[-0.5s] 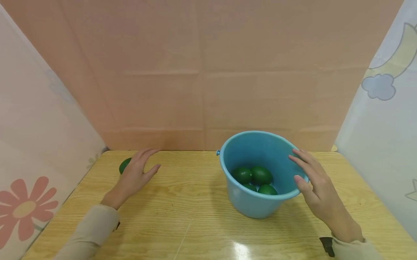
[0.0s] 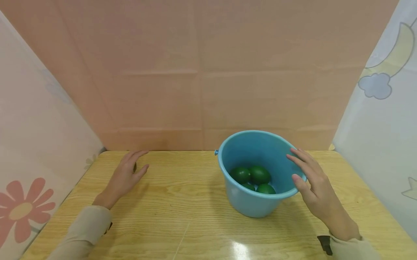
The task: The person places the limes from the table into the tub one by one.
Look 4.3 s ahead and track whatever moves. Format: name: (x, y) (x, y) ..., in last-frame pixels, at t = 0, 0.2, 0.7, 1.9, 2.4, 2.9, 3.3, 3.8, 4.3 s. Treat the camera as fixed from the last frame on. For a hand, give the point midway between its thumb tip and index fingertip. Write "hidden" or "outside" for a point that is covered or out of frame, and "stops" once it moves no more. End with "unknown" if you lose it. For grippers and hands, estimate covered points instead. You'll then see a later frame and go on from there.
dark green lime: (128, 166) (128, 166) (128, 166) (128, 166) (129, 165) (132, 168) (132, 168) (135, 164) (142, 161)
left hand: (148, 160) (145, 160) (137, 160) (132, 161) (131, 165) (136, 168) (137, 168) (140, 163) (146, 160)

